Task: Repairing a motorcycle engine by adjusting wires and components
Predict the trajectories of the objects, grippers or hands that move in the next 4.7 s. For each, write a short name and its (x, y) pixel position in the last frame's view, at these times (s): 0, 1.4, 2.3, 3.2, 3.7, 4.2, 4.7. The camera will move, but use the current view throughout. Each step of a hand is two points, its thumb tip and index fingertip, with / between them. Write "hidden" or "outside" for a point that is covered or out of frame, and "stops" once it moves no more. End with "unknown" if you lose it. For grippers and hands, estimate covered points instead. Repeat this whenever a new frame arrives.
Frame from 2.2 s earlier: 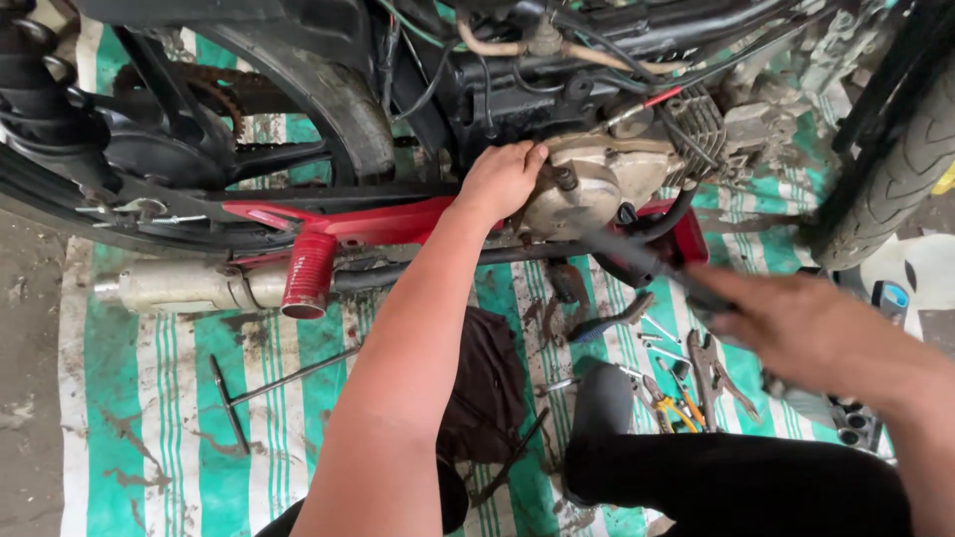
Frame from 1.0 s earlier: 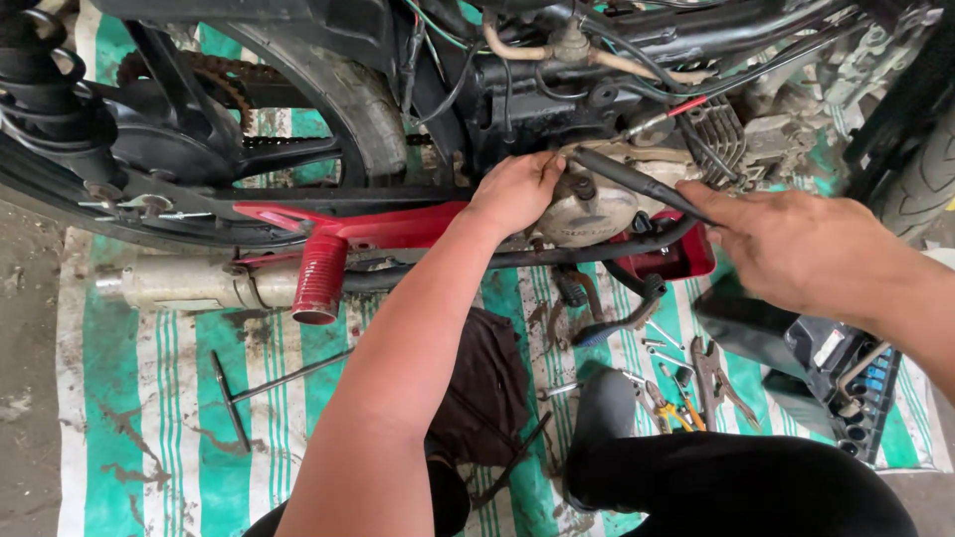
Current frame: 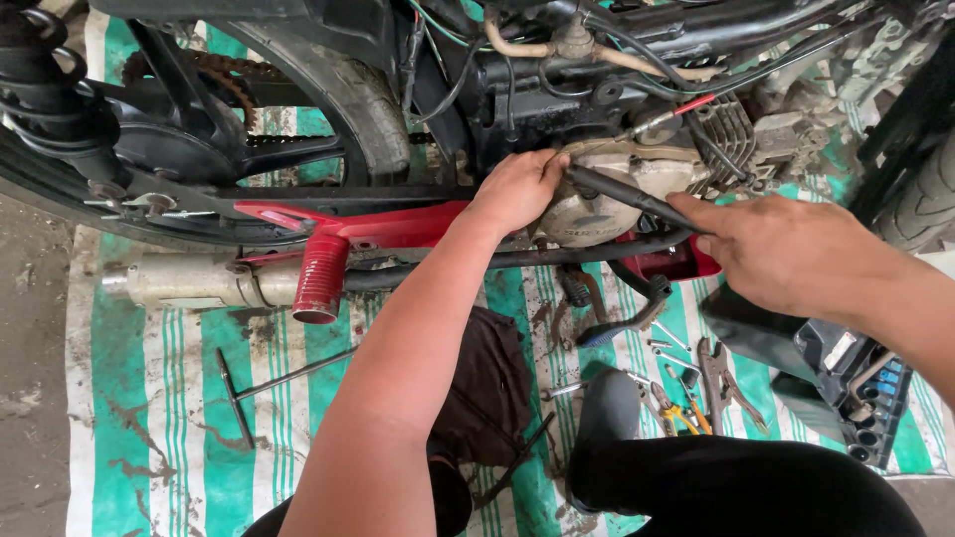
dark metal rod tool: (645, 201) (655, 191) hidden (493, 421) stops
left hand: (566, 156)/(556, 180) (566, 153)/(564, 170) (567, 151)/(558, 148) (542, 153)/(562, 153) (552, 141)/(563, 156) (538, 161)/(563, 156) (550, 151)/(563, 152)
right hand: (711, 244)/(674, 191) (722, 243)/(693, 190) (533, 420)/(536, 419) (611, 210)/(595, 167) (604, 212)/(591, 172) (615, 206)/(592, 172) (617, 208)/(591, 171)

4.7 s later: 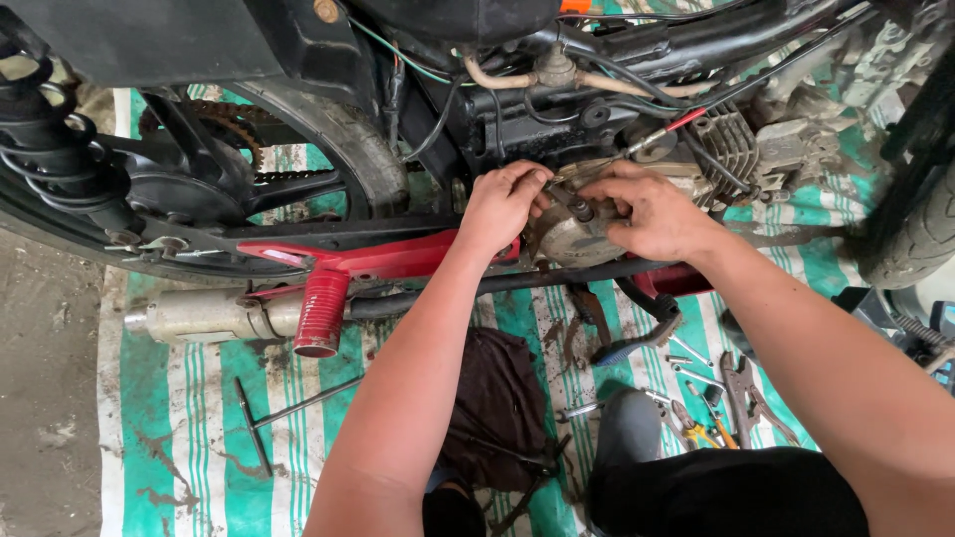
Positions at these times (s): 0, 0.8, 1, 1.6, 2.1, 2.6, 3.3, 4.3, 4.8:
left hand: (539, 178)/(554, 178) (559, 198)/(562, 172) (557, 204)/(560, 169) (552, 205)/(558, 170) (546, 209)/(560, 170) (585, 226)/(581, 186) (582, 227)/(566, 200) (581, 225)/(561, 210) (574, 227)/(563, 192)
right hand: (611, 231)/(582, 196) (631, 225)/(584, 193) (631, 225)/(584, 193) (630, 224)/(583, 195) (630, 226)/(583, 197) (625, 226)/(583, 197) (635, 240)/(600, 197) (616, 231)/(588, 200) (559, 227)/(573, 214)

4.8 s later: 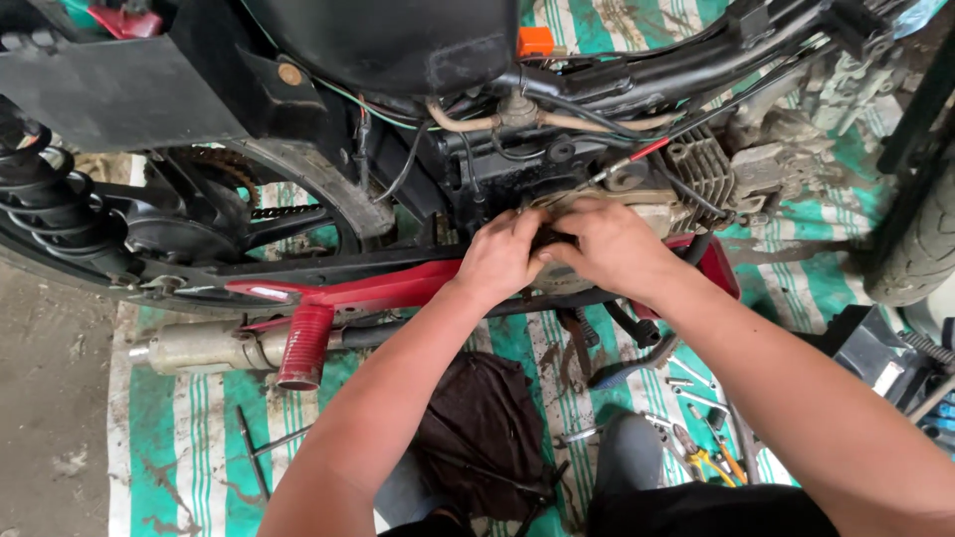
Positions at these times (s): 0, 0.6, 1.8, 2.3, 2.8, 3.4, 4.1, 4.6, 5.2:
left hand: (557, 248)/(545, 214) (529, 204)/(526, 219) (526, 215)/(528, 235) (527, 213)/(533, 230) (524, 216)/(530, 234) (525, 215)/(528, 234) (527, 218)/(527, 239) (523, 224)/(525, 243) (528, 220)/(531, 238)
right hand: (540, 250)/(554, 236) (542, 248)/(558, 238) (573, 245)/(580, 228) (564, 245)/(578, 238) (560, 245)/(574, 243) (561, 248)/(564, 250) (537, 242)/(540, 237) (526, 247)/(534, 235) (551, 239)/(556, 216)

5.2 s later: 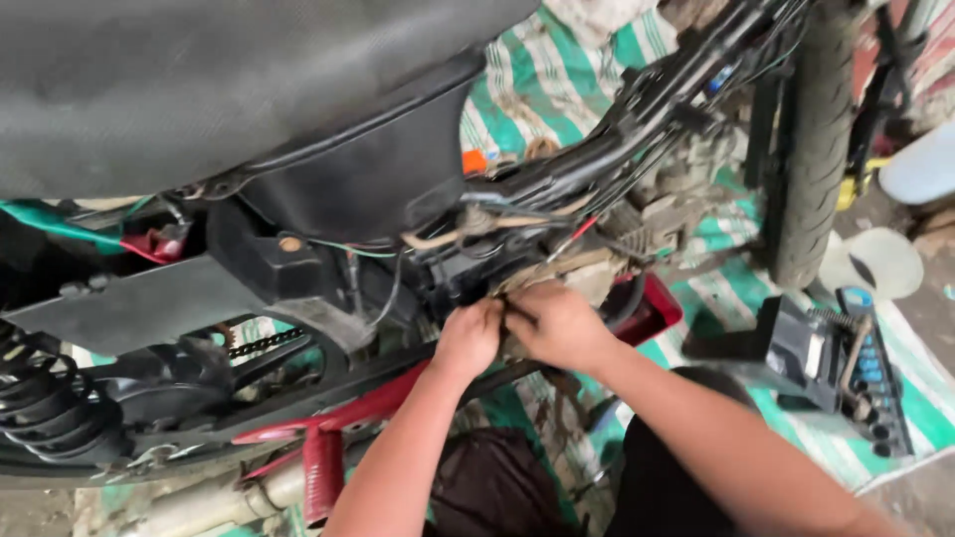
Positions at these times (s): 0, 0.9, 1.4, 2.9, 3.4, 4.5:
left hand: (500, 301)/(504, 314) (484, 301)/(482, 323) (480, 302)/(476, 305) (488, 310)/(480, 336) (518, 342)/(492, 324) (516, 354)/(485, 328)
right hand: (525, 314)/(523, 293) (697, 133)/(657, 136) (699, 130)/(677, 151) (634, 172)/(650, 136) (554, 308)/(551, 288) (508, 337)/(514, 319)

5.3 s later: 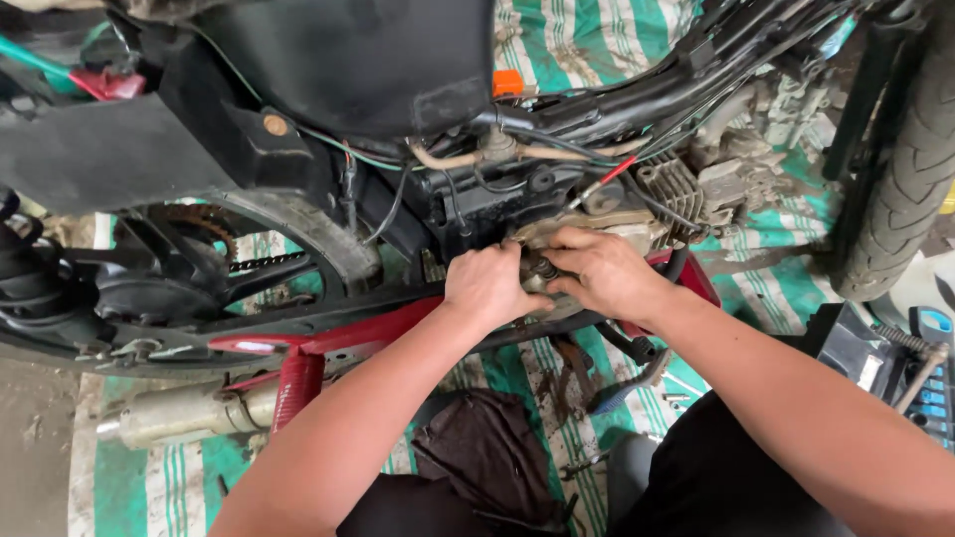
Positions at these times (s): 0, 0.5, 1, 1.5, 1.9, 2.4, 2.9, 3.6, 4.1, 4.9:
left hand: (554, 308)/(509, 256) (549, 305)/(508, 268) (553, 308)/(511, 269) (559, 303)/(509, 269) (534, 298)/(510, 274) (545, 297)/(513, 275) (546, 299)/(511, 279) (554, 309)/(512, 282) (556, 294)/(519, 267) (539, 185)/(547, 195)
right hand: (546, 291)/(544, 263) (548, 284)/(541, 255) (542, 273)/(552, 270) (544, 274)/(558, 267) (536, 290)/(542, 275) (533, 291)/(540, 278) (539, 284)/(543, 282) (598, 285)/(592, 258) (548, 277)/(546, 244) (549, 280)/(539, 261)

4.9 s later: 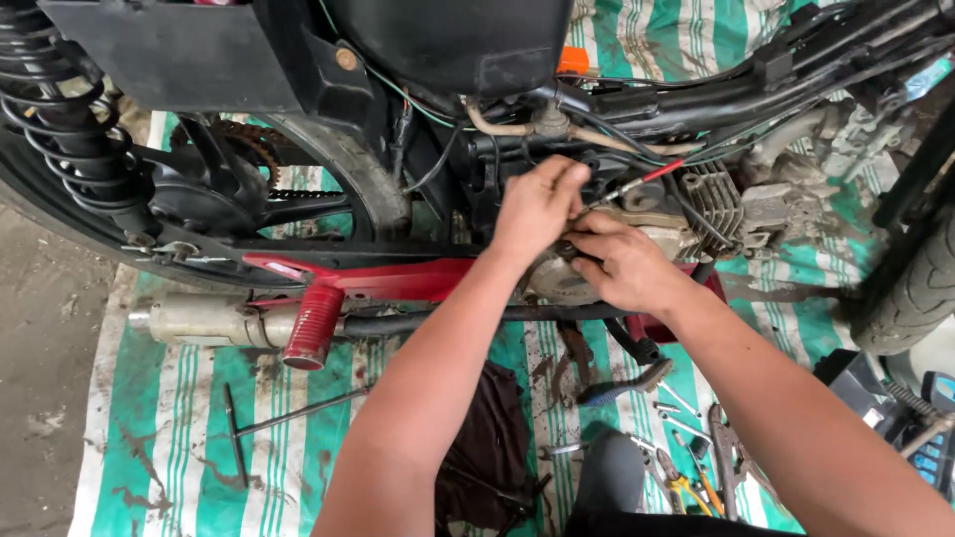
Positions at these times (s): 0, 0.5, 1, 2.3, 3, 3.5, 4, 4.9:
left hand: (580, 166)/(585, 179) (587, 183)/(584, 187) (601, 212)/(570, 223) (576, 203)/(560, 210) (560, 207)/(558, 208) (553, 223)/(562, 208) (560, 252)/(549, 236) (562, 258)/(560, 232)
right hand: (567, 263)/(562, 242) (578, 263)/(569, 242) (588, 250)/(581, 240) (579, 250)/(577, 234) (583, 245)/(580, 231) (564, 240)/(562, 236) (562, 243)/(560, 239) (576, 249)/(564, 244)

